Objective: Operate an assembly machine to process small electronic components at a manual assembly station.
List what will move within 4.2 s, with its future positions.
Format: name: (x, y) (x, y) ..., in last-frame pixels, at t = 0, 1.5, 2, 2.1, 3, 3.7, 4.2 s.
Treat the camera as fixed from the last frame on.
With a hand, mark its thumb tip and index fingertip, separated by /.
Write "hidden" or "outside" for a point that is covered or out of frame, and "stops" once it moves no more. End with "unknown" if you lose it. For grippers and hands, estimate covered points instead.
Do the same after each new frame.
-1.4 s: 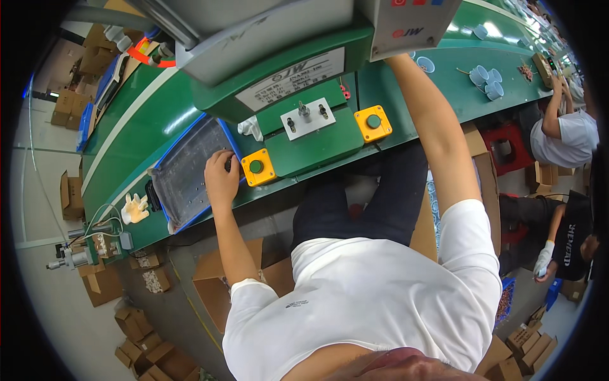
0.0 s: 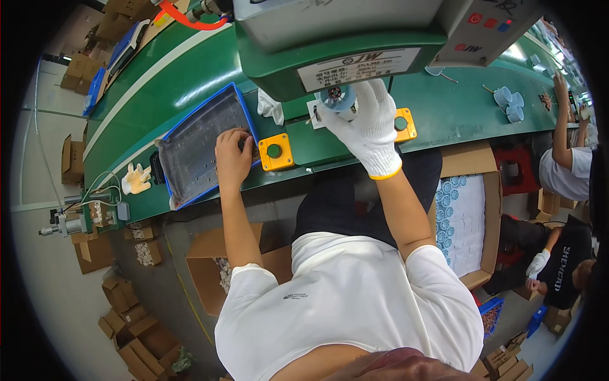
left hand: (249, 139)/(247, 138) (270, 127)/(271, 132) (289, 129)/(286, 125) (288, 132)/(285, 127) (337, 88)/(325, 79) (306, 109)/(301, 103) (255, 146)/(253, 138)
right hand: (324, 108)/(340, 78) (413, 117)/(410, 98) (404, 122)/(403, 104) (402, 121)/(400, 104) (400, 120)/(400, 105) (401, 129)/(400, 115) (404, 128)/(405, 108)

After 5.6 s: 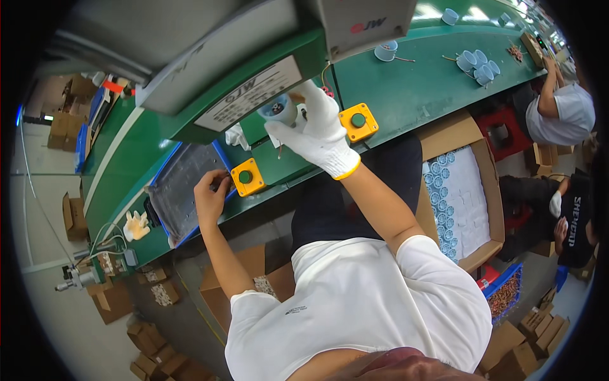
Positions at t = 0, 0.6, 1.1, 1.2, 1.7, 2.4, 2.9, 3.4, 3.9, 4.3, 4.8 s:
light blue plastic cup housing with wire: (277, 109) hidden hidden hidden hidden hidden (433, 14) stops
light blue plastic cup housing with wire: (385, 50) (385, 50) (359, 88) (301, 118) (277, 114) stops
left hand: (227, 179)/(224, 173) (230, 180)/(227, 176) (232, 178)/(229, 175) (231, 180)/(228, 176) (230, 180)/(227, 177) (249, 177)/(245, 177) (252, 158)/(248, 155) (261, 156)/(257, 152) (260, 128)/(254, 123) (283, 108)/(274, 103) (249, 181)/(241, 176)
right hand: (274, 124)/(289, 76) (340, 27)/(350, 13) (350, 96)/(381, 60) (296, 133)/(314, 86) (275, 129)/(280, 93) (356, 112)/(354, 103) (369, 101)/(354, 96) (382, 101)/(366, 94) (358, 114)/(355, 101) (358, 117)/(355, 107) (348, 119)/(352, 121)

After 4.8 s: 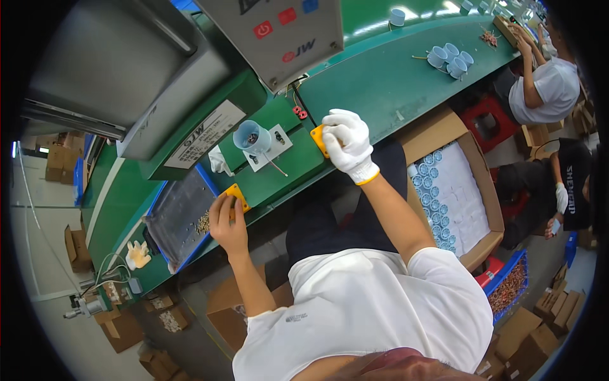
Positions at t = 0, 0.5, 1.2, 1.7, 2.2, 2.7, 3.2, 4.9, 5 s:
light blue plastic cup housing with wire: (458, 68) (458, 68) (458, 68) (458, 68) (458, 68) (461, 71) (267, 135) (256, 135) (256, 135)
left hand: (237, 199)/(230, 195) (207, 192)/(202, 185) (214, 188)/(210, 183) (212, 188)/(209, 183) (213, 185)/(210, 182) (211, 190)/(209, 186) (218, 199)/(215, 198) (237, 174)/(233, 169) (237, 173)/(235, 169)
right hand: (326, 133)/(330, 135) (333, 134)/(336, 113) (257, 154)/(264, 109) (248, 147)/(253, 117) (323, 38)/(332, 36) (457, 75)/(469, 72) (265, 149)/(269, 110) (346, 114)/(334, 109) (347, 113)/(335, 108)

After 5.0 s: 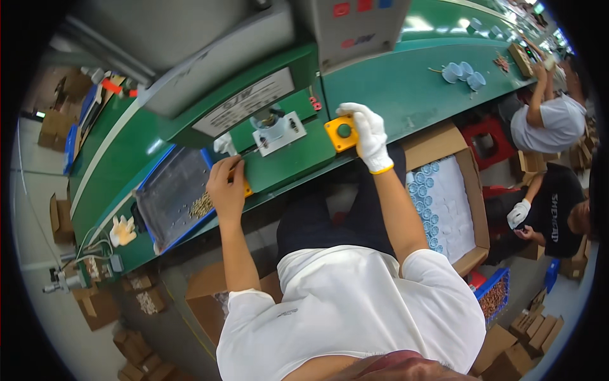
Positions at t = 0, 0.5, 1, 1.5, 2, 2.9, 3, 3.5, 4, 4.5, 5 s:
light blue plastic cup housing with wire: (476, 81) (476, 81) (476, 81) (476, 81) (476, 81) (476, 81) (476, 81) (476, 81) (476, 81) (476, 81) (459, 87)
left hand: (238, 163)/(235, 158) (242, 158)/(237, 158) (269, 120)/(256, 116) (271, 116)/(262, 111) (239, 180)/(235, 175) (209, 183)/(206, 177) stops
right hand: (355, 113)/(342, 107) (342, 131)/(342, 113) (342, 130)/(338, 116) (342, 132)/(339, 118) (344, 134)/(341, 128) (350, 124)/(343, 109) (350, 125)/(345, 109) (343, 125)/(341, 109) (261, 135)/(268, 100) (334, 45)/(340, 38) (455, 87)/(464, 83)

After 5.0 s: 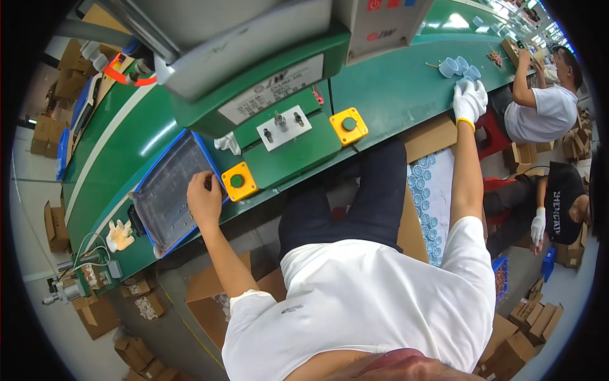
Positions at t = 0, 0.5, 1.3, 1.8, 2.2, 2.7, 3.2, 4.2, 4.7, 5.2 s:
light blue plastic cup housing with wire: (463, 86) (466, 79) (377, 140) (360, 149) (313, 109) (277, 114) stops
left hand: (213, 176)/(211, 174) (215, 181)/(212, 179) (328, 164)/(317, 166) (323, 177)/(319, 191) (270, 171)/(271, 182) (218, 194)/(212, 190) (209, 196)/(205, 193) (230, 189)/(229, 180) (259, 150)/(258, 143) (261, 150)/(257, 146)
right hand: (456, 85)/(465, 81) (463, 80)/(468, 79) (402, 129)/(360, 117) (396, 136)/(346, 127) (320, 121)/(332, 106) (267, 129)/(281, 97) (347, 125)/(353, 109) (347, 130)/(347, 124) (359, 119)/(352, 112) (357, 121)/(349, 111)

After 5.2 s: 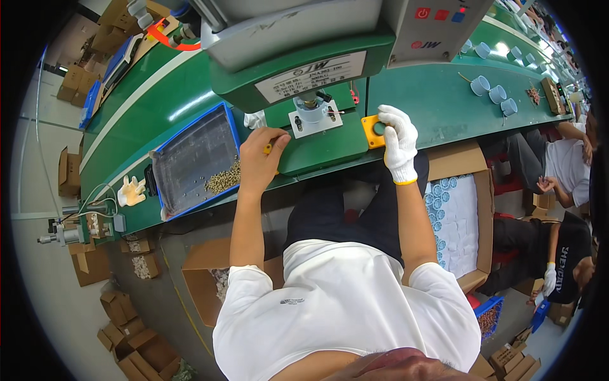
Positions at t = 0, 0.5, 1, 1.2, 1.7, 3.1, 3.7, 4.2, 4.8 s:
light blue plastic cup housing with wire: (480, 86) (480, 86) (480, 86) (480, 86) (480, 86) (480, 86) (480, 86) (451, 86) (315, 104)
left hand: (287, 136)/(284, 132) (305, 96)/(296, 89) (290, 102)/(284, 95) (258, 151)/(253, 146) (218, 155)/(212, 147) (230, 160)/(229, 159) (231, 161)/(228, 162) (235, 160)/(232, 153) (241, 164)/(239, 159)
right hand: (387, 126)/(381, 115) (384, 127)/(381, 117) (379, 128)/(378, 118) (377, 135)/(377, 127) (376, 129)/(374, 119) (303, 114)/(315, 88) (400, 41)/(406, 34) (444, 92)/(454, 84) (303, 117)/(318, 84)

